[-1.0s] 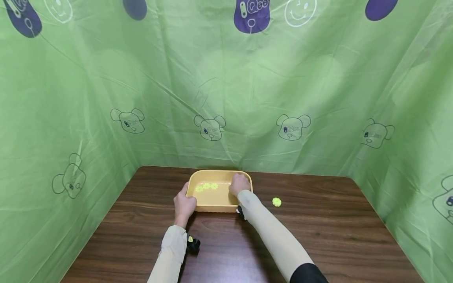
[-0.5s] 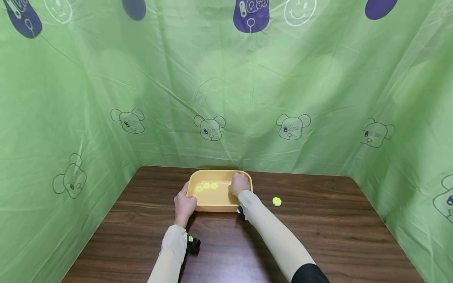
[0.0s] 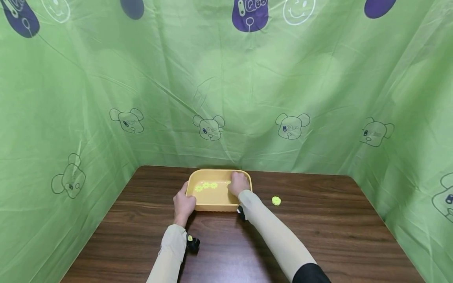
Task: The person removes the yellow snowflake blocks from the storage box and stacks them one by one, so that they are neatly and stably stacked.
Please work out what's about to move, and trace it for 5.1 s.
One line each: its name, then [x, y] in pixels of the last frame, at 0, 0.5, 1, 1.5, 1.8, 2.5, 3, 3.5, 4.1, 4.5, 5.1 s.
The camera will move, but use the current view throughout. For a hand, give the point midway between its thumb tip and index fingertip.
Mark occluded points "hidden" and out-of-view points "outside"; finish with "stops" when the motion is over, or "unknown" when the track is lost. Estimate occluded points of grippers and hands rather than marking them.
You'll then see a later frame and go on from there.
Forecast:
yellow snowflake block: [229, 186] [228, 180] [254, 164] [277, 175] [277, 187] [276, 197] stops
right hand: [230, 185] [228, 180] [252, 163] [276, 172] [277, 185] [277, 197] [275, 198] [274, 203] stops

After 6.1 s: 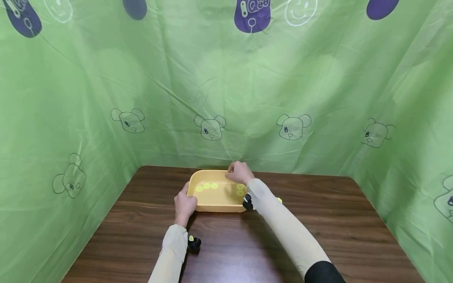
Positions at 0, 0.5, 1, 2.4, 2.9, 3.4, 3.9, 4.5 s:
yellow snowflake block: [241, 193] hidden hidden [252, 166] [276, 186] [276, 198] stops
right hand: [226, 176] [238, 188] [240, 191] [251, 166] [275, 183] [276, 197] [276, 199] [276, 204]

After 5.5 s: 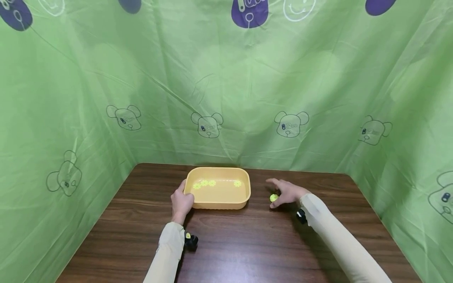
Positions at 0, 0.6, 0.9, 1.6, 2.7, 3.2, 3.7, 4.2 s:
yellow snowflake block: [212, 183] [212, 183] [212, 183] [216, 185] [220, 184] [238, 170] [273, 173] [275, 194]
right hand: [268, 194] [226, 171] [221, 184] [214, 187] [218, 187] [237, 169] [273, 171] [276, 191]

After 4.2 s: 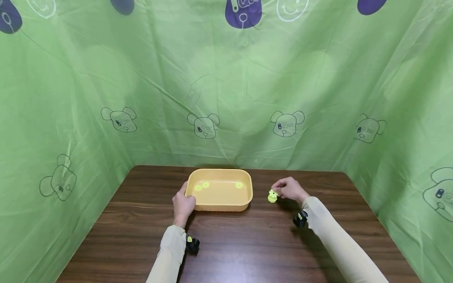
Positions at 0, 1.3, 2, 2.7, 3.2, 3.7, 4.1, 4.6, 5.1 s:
yellow snowflake block: [239, 185] [239, 185] [239, 185] [239, 185] hidden hidden hidden [229, 188] [229, 188]
right hand: [273, 191] [270, 200] [269, 200] [263, 185] [232, 175] [235, 186] [232, 186] [229, 191] [229, 190]

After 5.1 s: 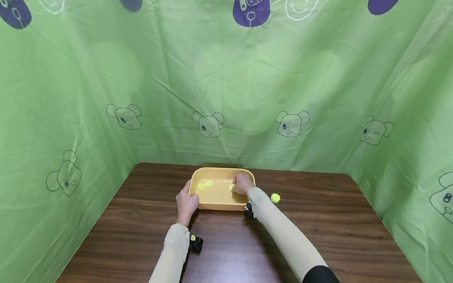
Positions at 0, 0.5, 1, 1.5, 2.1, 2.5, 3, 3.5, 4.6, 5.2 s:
yellow snowflake block: [232, 187] [230, 186] [252, 172] [274, 188] [275, 195] stops
right hand: [232, 190] [231, 186] [251, 170] [272, 186] [275, 194] [275, 195] [275, 196] [273, 193] [220, 176] [206, 185]

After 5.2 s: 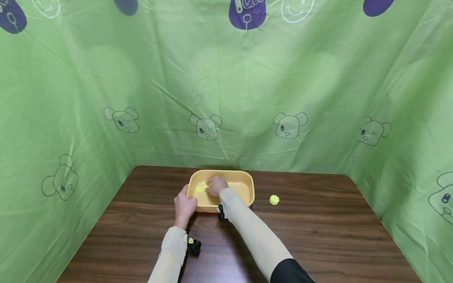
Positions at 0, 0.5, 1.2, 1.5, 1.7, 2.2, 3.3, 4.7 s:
yellow snowflake block: [207, 186] [208, 186] [211, 189] [212, 189] [212, 189] [241, 173] [274, 197] [274, 198]
right hand: [204, 188] [205, 187] [209, 192] [211, 191] [212, 189] [241, 173] [275, 197] [276, 197]

